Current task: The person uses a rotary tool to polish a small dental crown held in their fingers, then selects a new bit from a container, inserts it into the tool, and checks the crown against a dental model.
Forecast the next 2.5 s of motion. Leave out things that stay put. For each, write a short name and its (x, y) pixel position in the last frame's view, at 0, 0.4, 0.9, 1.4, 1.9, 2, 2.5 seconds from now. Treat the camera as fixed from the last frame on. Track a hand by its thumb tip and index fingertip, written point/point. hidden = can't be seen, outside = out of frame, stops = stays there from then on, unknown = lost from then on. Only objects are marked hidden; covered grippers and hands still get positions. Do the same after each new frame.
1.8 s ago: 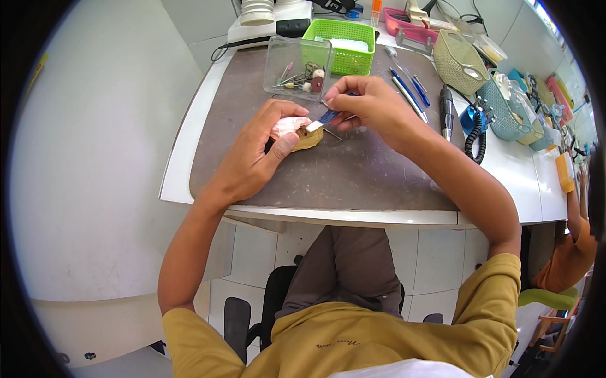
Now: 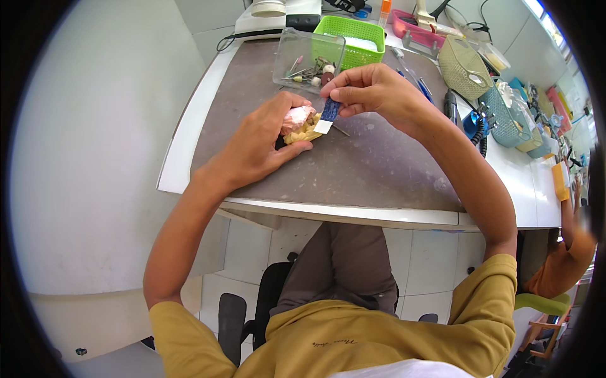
blue articulating paper strip: (328, 114) (333, 119) (335, 127) (330, 122) (328, 118) stops
left hand: (310, 144)/(308, 106) (311, 144)/(317, 109) (307, 120)/(319, 113) (309, 127)/(319, 115) (311, 121)/(319, 113) stops
right hand: (333, 98)/(325, 94) (356, 111)/(342, 104) (356, 117)/(352, 112) (349, 121)/(350, 114) (346, 117)/(347, 109) (345, 117)/(346, 110) (345, 120)/(344, 113)

